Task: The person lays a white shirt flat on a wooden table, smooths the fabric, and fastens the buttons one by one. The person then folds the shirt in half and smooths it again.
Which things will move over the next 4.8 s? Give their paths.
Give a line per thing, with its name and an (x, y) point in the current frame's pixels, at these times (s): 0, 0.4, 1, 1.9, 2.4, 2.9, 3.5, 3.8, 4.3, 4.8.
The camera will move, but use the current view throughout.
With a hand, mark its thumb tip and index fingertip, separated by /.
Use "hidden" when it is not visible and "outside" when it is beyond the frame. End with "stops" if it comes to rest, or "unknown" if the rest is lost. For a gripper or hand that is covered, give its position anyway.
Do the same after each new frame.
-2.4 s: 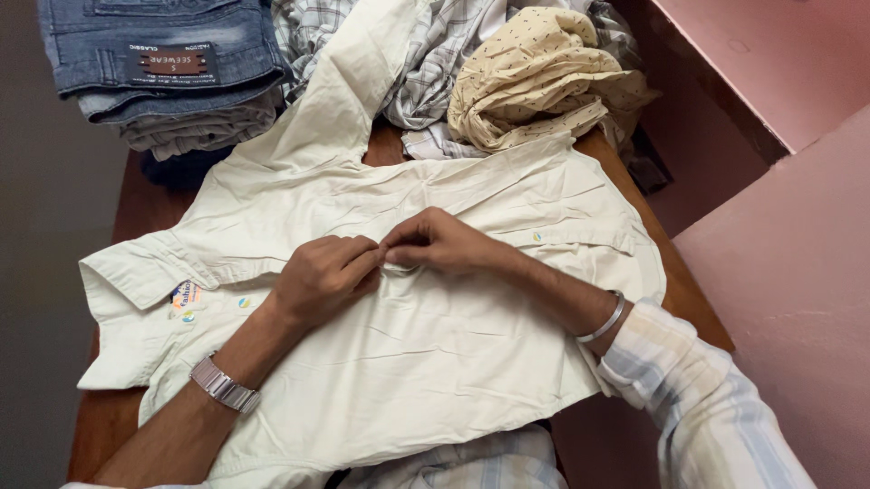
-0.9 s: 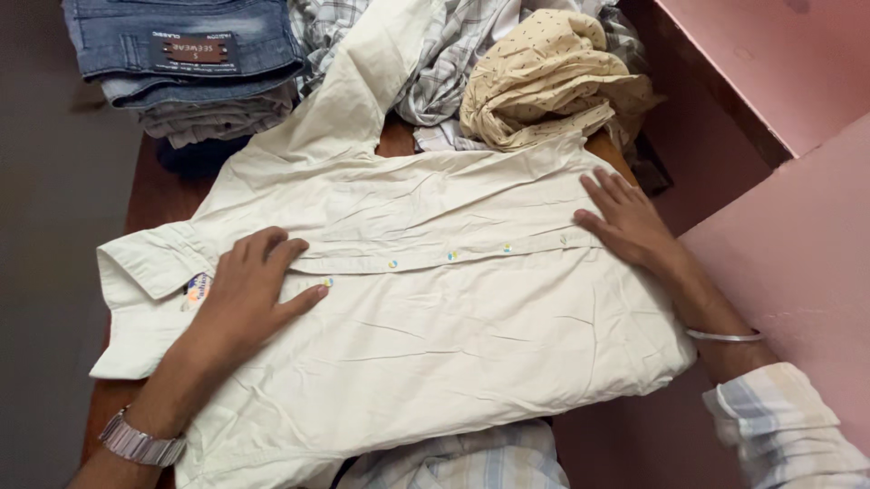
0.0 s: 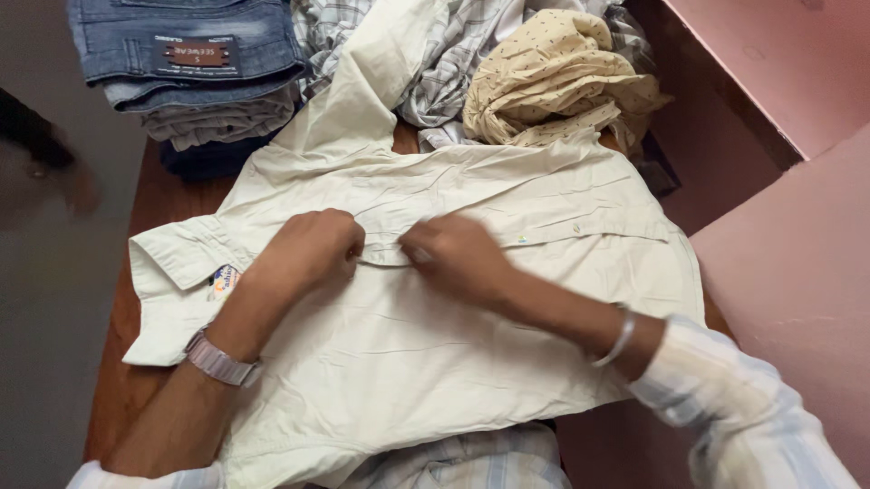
left hand: (347, 259)/(353, 254) (346, 258)/(346, 254) (339, 268)/(335, 268) (342, 276)/(338, 275) (336, 283)/(337, 278) (337, 277)/(341, 274) (343, 280)/(342, 269) (342, 280)/(343, 271) (344, 277)/(347, 265) (344, 277)/(350, 265)
right hand: (410, 258)/(403, 247) (357, 284)/(355, 275) (357, 288)/(359, 275) (359, 283)/(367, 276) (360, 287)/(358, 272) (368, 289)/(359, 276) (356, 284)/(347, 260) (359, 282)/(355, 265) stops

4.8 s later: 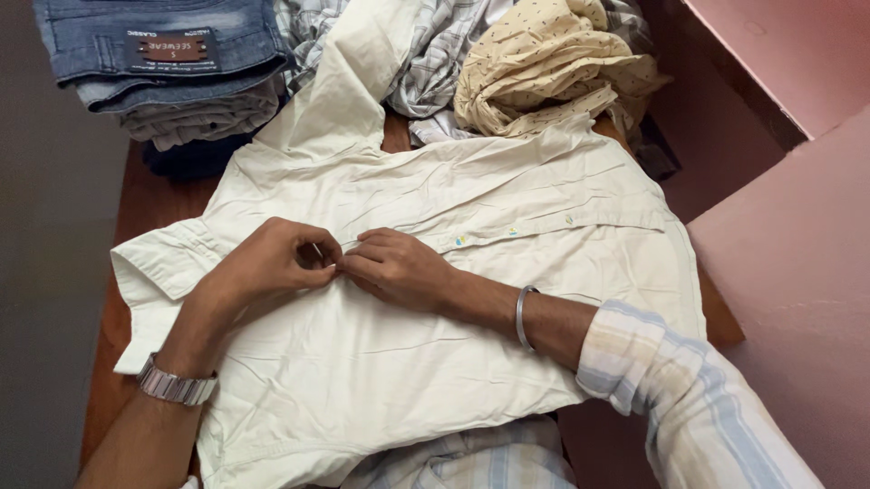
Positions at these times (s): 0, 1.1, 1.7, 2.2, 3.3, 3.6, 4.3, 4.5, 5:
left hand: (333, 274)/(339, 262) (335, 263)/(333, 251) (337, 253)/(343, 239) (335, 278)/(322, 229) (274, 281)/(272, 271) (278, 277)/(280, 268) (272, 286)/(272, 282) (268, 285)/(269, 283) (272, 292)/(274, 288)
right hand: (349, 280)/(343, 262) (347, 267)/(345, 252) (350, 261)/(353, 250) (440, 253)/(436, 195) (587, 206)/(608, 186) (407, 262)/(394, 245) (282, 310)/(287, 299) (291, 303)/(284, 289) (294, 306)/(285, 292)

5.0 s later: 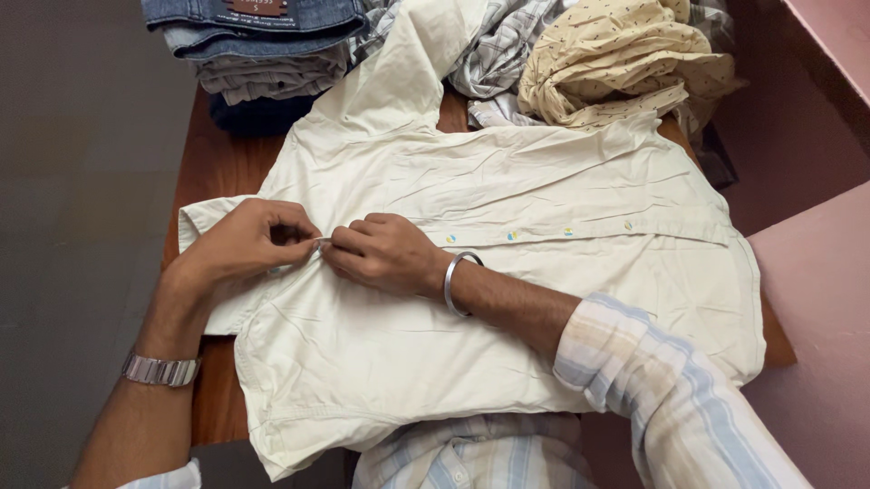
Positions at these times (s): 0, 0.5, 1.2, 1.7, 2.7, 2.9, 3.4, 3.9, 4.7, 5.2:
left hand: (317, 248)/(318, 245) (318, 255)/(321, 247) (319, 250)/(322, 240) (324, 243)/(322, 234) (332, 233)/(331, 220) (329, 236)/(324, 223) (329, 242)/(307, 240) (391, 221)/(351, 183) (434, 170)/(395, 128) (463, 205)/(448, 152)
right hand: (337, 265)/(329, 250) (338, 264)/(333, 253) (334, 255)/(328, 237) (340, 247)/(332, 235) (338, 233)/(341, 219) (337, 238)/(335, 222) (486, 212)/(491, 172) (628, 180)/(667, 147) (652, 143)/(708, 120) (574, 204)/(600, 157)

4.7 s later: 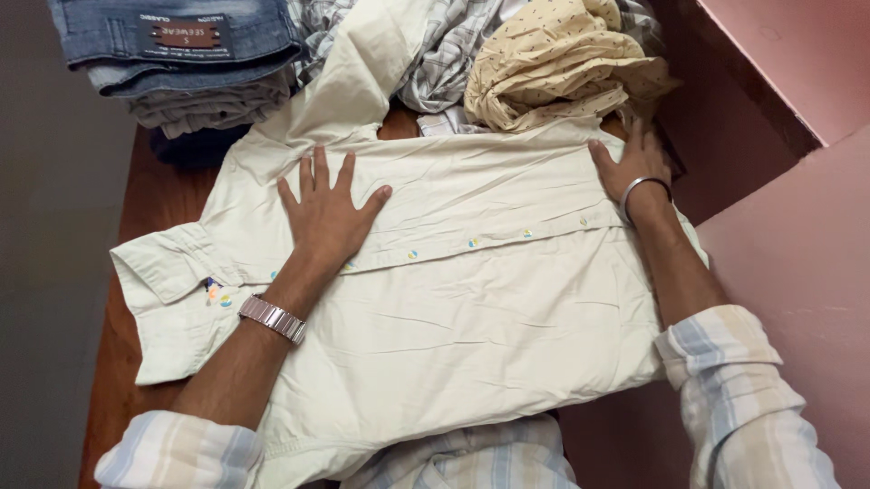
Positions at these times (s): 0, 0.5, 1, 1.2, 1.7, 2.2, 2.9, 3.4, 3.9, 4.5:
white button-up shirt: (424, 274) (426, 280) (422, 293) (424, 297) (417, 298) stops
left hand: (388, 190)/(346, 152) (420, 222)/(401, 171) (405, 227)/(366, 177) (392, 218)/(354, 180) (367, 213)/(352, 180) (368, 210)/(343, 173) (376, 208)/(361, 165) (395, 226)/(365, 178) (389, 210)/(351, 168) (411, 236)/(384, 181)
right hand: (594, 145)/(642, 119) (528, 210)/(547, 162) (603, 235)/(639, 193) (598, 232)/(643, 194) (393, 253)/(395, 188) (520, 190)/(544, 144) (467, 232)/(470, 159) (480, 199)/(498, 148) (546, 147)/(567, 126) (473, 216)/(482, 159)

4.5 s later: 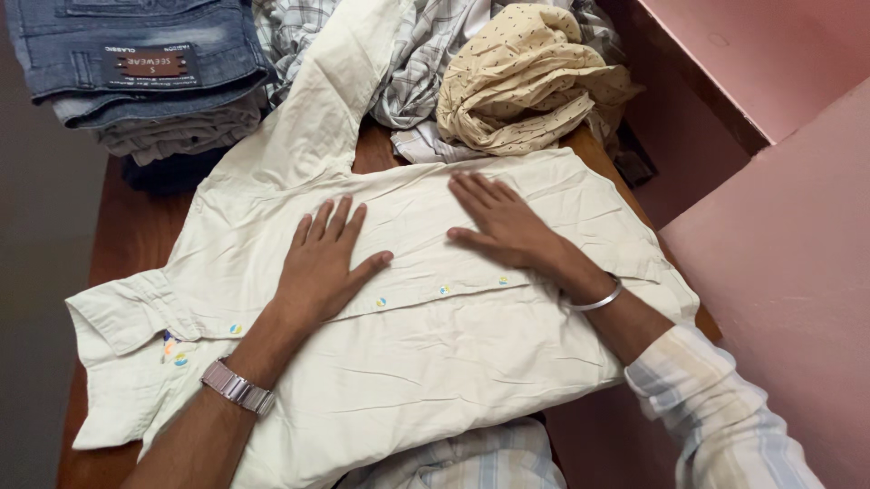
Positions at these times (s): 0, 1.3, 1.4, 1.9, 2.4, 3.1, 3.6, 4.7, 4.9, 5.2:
left hand: (388, 257)/(359, 204) (243, 201)/(202, 166) (242, 201)/(203, 166) (242, 198)/(204, 166) (135, 377)/(94, 361) (166, 475)/(86, 449) (131, 431)/(79, 401) (361, 221)/(332, 197) stops
right hand: (448, 234)/(454, 178) (486, 156)/(483, 149) (473, 137)/(470, 131) (417, 199)/(411, 195) (655, 302)/(667, 297) (663, 352)/(693, 337) (682, 342)/(692, 332) (383, 42)/(398, 41) (372, 37)/(395, 21) (367, 4)/outside

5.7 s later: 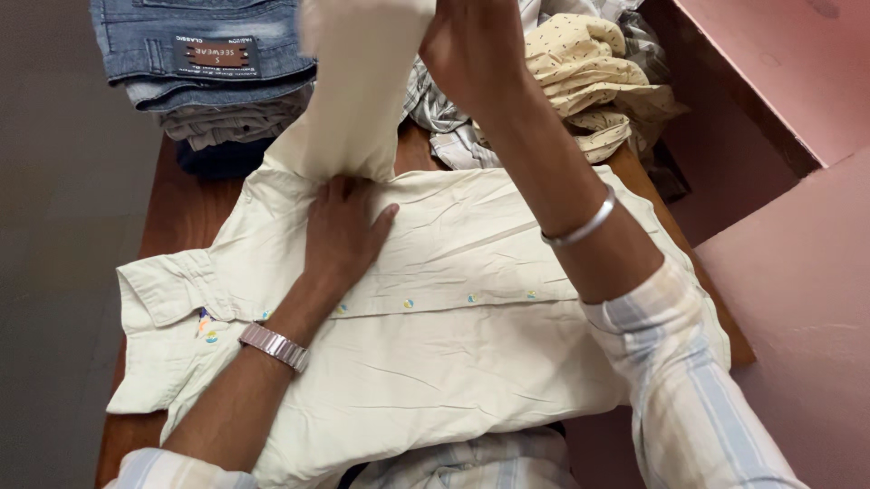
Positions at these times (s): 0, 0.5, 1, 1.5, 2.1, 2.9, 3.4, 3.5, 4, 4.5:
white button-up shirt: (419, 315) (423, 314) (418, 310) (423, 318) (416, 323) (428, 313) (426, 313) (424, 285) (346, 104) (439, 276)
left hand: (393, 211)/(370, 183) (289, 157)/(324, 166) (290, 178)/(289, 175) (318, 220)/(295, 135) (329, 263)/(328, 168) (245, 232)/(242, 203) (285, 273)/(295, 235) (257, 232)/(269, 194) (237, 304)/(267, 244) (288, 428)/(290, 345)
right hand: (393, 11)/(392, 4) (408, 422)/(364, 433) (389, 390)/(304, 399) (367, 179)/(342, 125) (597, 215)/(588, 171) (677, 144)/(657, 130) (656, 156)/(641, 138) (668, 117)/(657, 96) (829, 31)/outside (731, 322)/(699, 297)

